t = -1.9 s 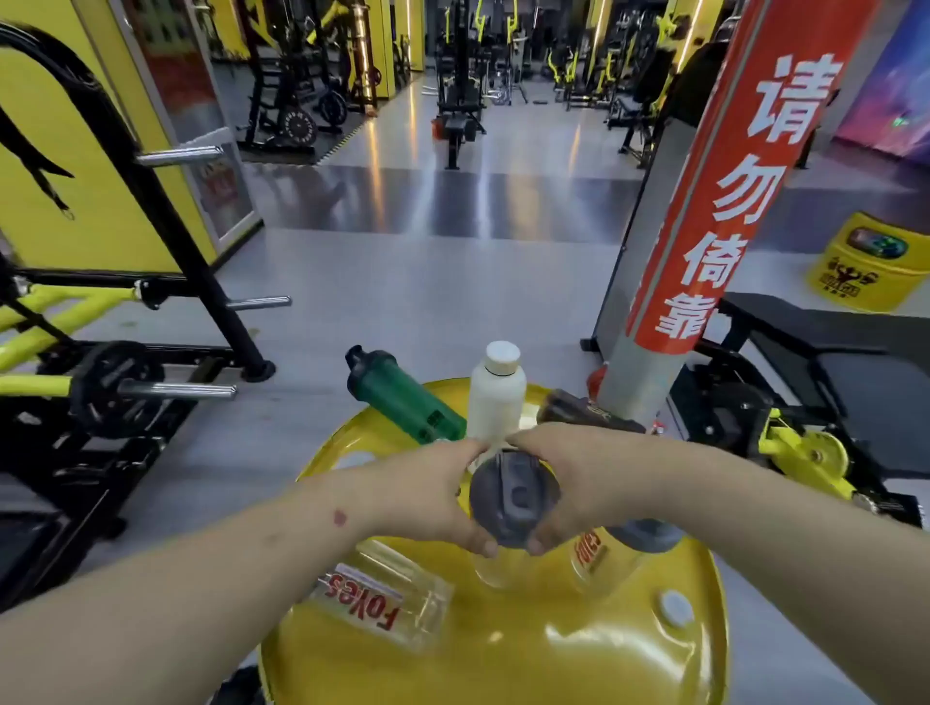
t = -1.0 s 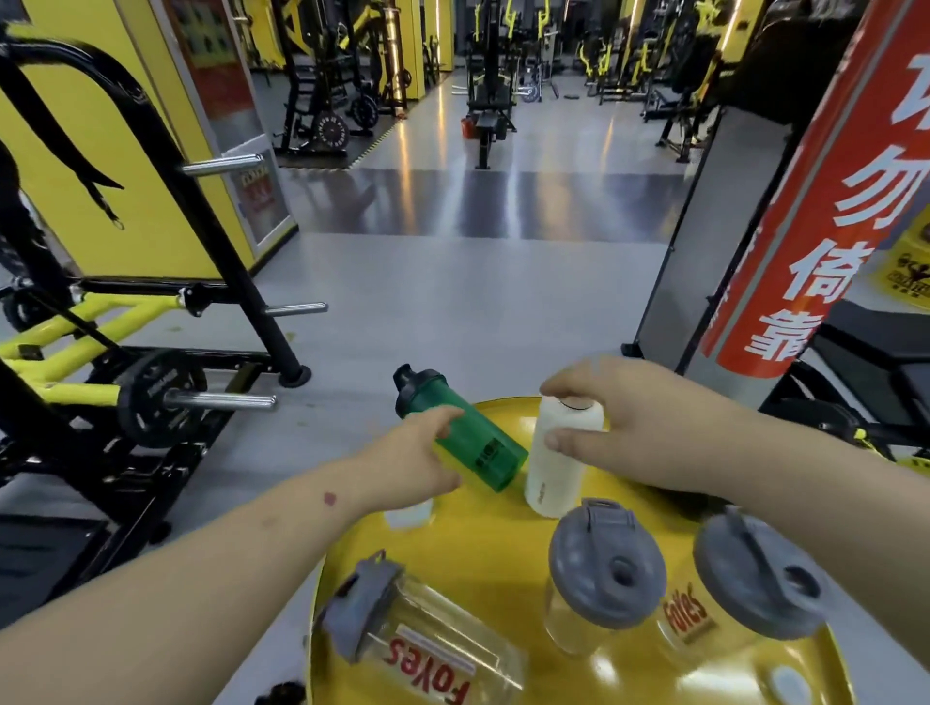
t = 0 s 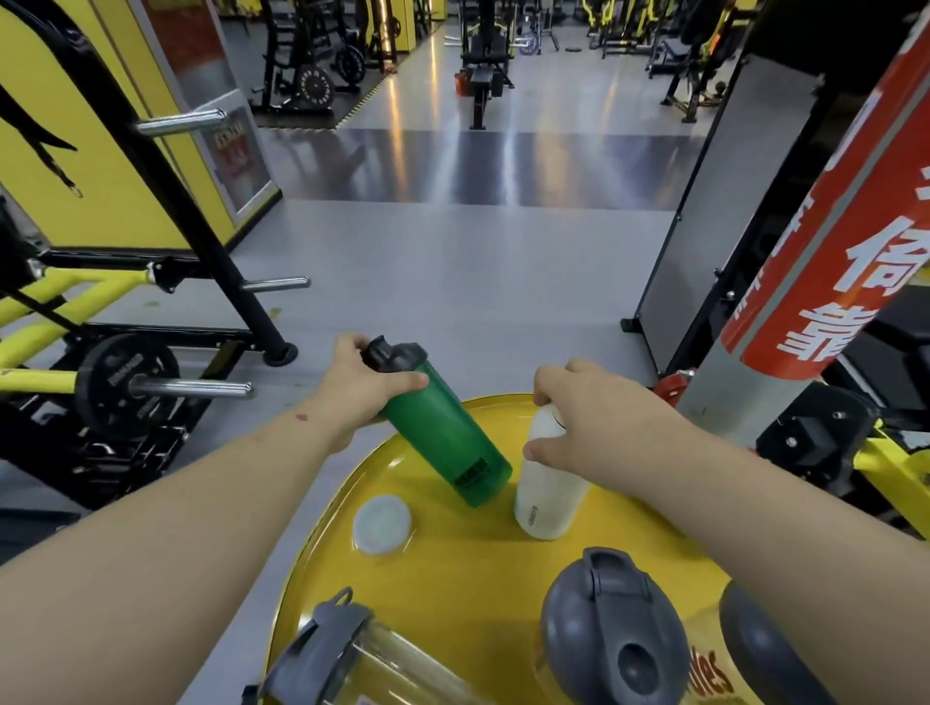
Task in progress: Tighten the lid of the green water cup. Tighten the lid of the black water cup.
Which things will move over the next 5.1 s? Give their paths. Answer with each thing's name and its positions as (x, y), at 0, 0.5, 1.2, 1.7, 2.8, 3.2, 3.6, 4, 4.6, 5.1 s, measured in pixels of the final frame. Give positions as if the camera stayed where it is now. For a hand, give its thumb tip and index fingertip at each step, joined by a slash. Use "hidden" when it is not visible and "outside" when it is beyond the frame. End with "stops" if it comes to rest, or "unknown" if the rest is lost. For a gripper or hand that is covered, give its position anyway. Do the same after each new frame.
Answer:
green shaker bottle with black lid: (440, 426) (446, 463) (431, 469) (431, 469) (428, 471) (428, 469) (445, 430) stops
clear FoYes shaker with grey lid: (378, 673) (378, 673) (378, 673) (426, 671) (437, 617) (432, 618) (428, 664) stops
black shaker bottle: (714, 528) (714, 528) (714, 528) (714, 528) (714, 528) (714, 528) (714, 528) (714, 528) (738, 493) (723, 486)
left hand: (429, 376)/(378, 343) (449, 484)/(459, 369) (398, 524)/(368, 362) outside/(376, 602) outside/(435, 556) outside/(411, 545) outside/(407, 518) (536, 503)/(507, 382) (716, 445)/(738, 403) (688, 436)/(687, 453)
right hand: (522, 443)/(538, 400) (521, 448)/(539, 399) (533, 480)/(529, 379) (467, 459)/(464, 391) (458, 489)/(417, 395) (466, 473)/(427, 382) (485, 448)/(454, 370) (664, 397)/(628, 339) (712, 530)/(704, 459) (724, 554)/(723, 477)

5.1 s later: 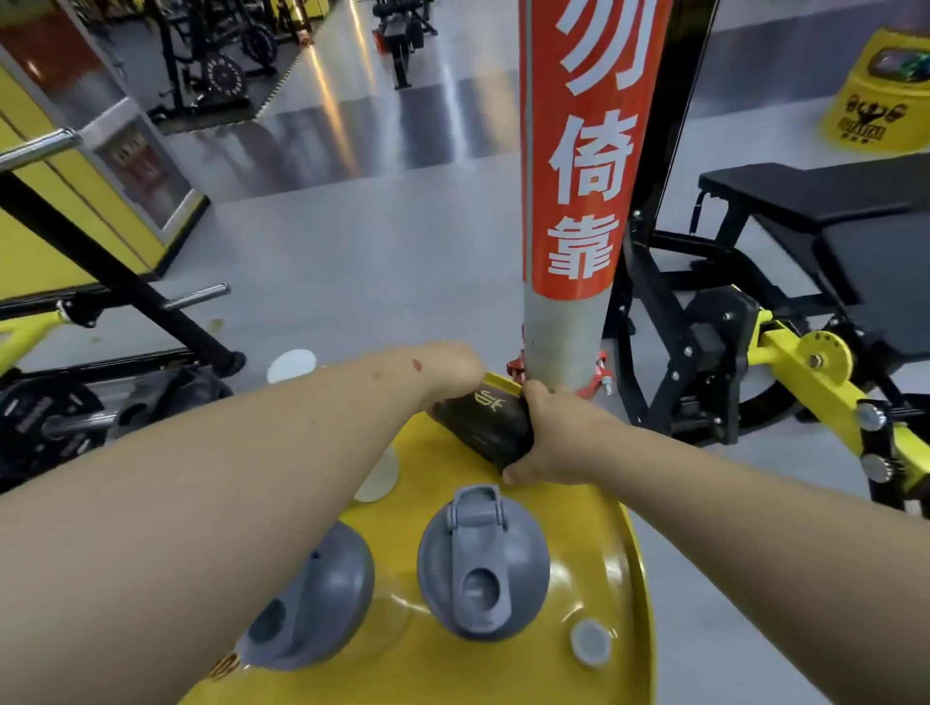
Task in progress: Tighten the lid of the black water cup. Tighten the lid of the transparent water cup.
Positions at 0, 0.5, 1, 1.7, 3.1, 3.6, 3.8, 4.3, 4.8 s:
black shaker bottle: (487, 420) (491, 418) (475, 418) (461, 430) (392, 488) stops
left hand: (459, 378)/(465, 394) (484, 381)/(461, 418) (457, 387)/(456, 400) (431, 408)/(445, 408) (474, 547)/(461, 521) (466, 546)/(461, 528) (464, 544)/(463, 528) (242, 537)/(272, 476) (252, 600)/(278, 542)
right hand: (503, 483)/(522, 408) (530, 437)/(468, 357) (484, 432)/(463, 342) (473, 447)/(450, 376) (485, 554)/(479, 551) (481, 552)/(486, 543) (483, 551)/(486, 551) (319, 545)/(328, 470) (265, 579)/(306, 539)

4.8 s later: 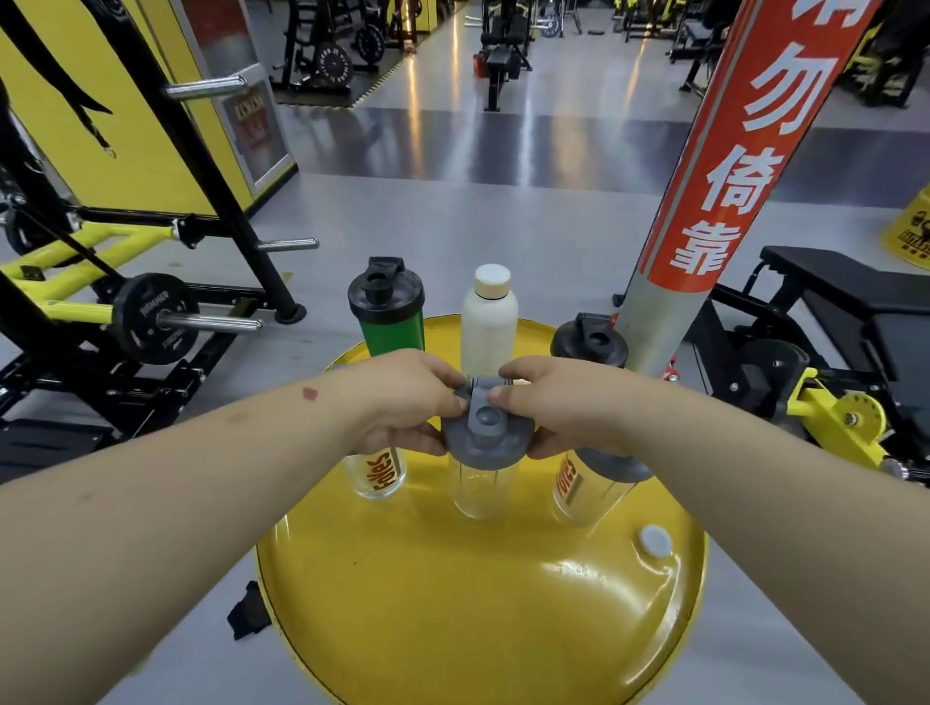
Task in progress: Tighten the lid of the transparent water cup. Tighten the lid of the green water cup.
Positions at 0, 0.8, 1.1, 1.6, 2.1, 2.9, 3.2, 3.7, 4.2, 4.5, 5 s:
clear FoYes shaker with grey lid: (373, 459) (373, 459) (360, 436) (350, 436) (345, 435) (349, 416) stops
left hand: (465, 409)/(469, 387) (319, 342)/(333, 315) (326, 392)/(341, 383) (318, 415)/(347, 381) (310, 387)/(336, 360) (360, 296)/(363, 279) (358, 294)/(367, 289) (360, 294)/(370, 291) (417, 247)/(442, 220) (484, 307)/(471, 279) (486, 328)/(481, 290)
right hand: (490, 389)/(497, 386) (411, 362)/(419, 329) (350, 373)/(380, 369) (341, 387)/(361, 384) (353, 367)/(382, 354) (411, 316)/(390, 294) (424, 303)/(411, 298) (422, 312)/(401, 293) (516, 252)/(511, 234) (476, 306)/(488, 271) (486, 321)/(491, 284)

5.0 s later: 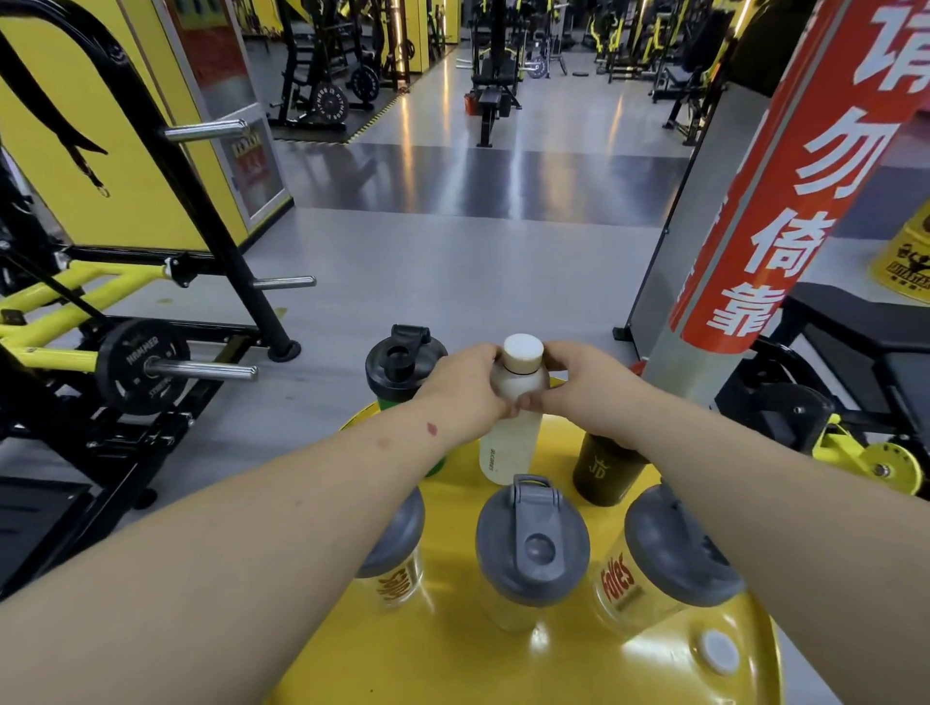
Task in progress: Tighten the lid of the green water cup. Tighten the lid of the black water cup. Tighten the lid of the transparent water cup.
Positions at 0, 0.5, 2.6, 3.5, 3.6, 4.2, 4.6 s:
left hand: (519, 406)/(510, 360) (512, 386)/(514, 356) (663, 518)/(667, 509) (651, 527)/(663, 510) (648, 521)/(650, 501) (490, 494)/(513, 457) (503, 544)/(520, 502)
right hand: (520, 399)/(522, 354) (650, 355)/(625, 330) (723, 449)/(708, 499) (723, 447)/(711, 508) (724, 436)/(712, 495) (575, 414)/(571, 475) (557, 436)/(568, 510)

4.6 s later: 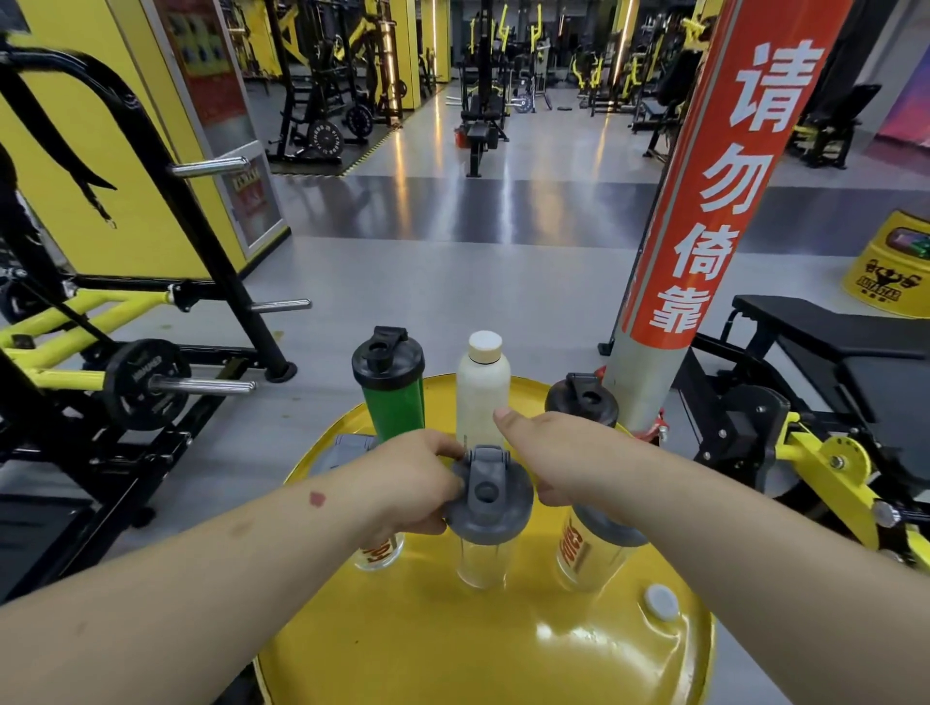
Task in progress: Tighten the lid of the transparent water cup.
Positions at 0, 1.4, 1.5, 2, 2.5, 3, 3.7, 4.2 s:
clear FoYes shaker with grey lid: (366, 512) (366, 512) (361, 504) (361, 508) (360, 510) (355, 512) (347, 520) (347, 520)
clear shaker with grey lid: (487, 519) (454, 540) (454, 540) (454, 540) (454, 540) (454, 540) (454, 540) (468, 524)
left hand: (460, 491)/(476, 462) (313, 447)/(325, 429) (318, 459)/(332, 445) (324, 485)/(327, 453) (325, 486)/(330, 455) (322, 482)/(334, 449) (306, 426)/(334, 384) (426, 491)/(459, 472)
right hand: (499, 400)/(510, 460) (379, 416)/(394, 445) (373, 424)/(384, 449) (378, 429)/(388, 439) (385, 436)/(393, 441) (383, 447)/(394, 446) (434, 388)/(437, 400) (507, 404)/(512, 448)

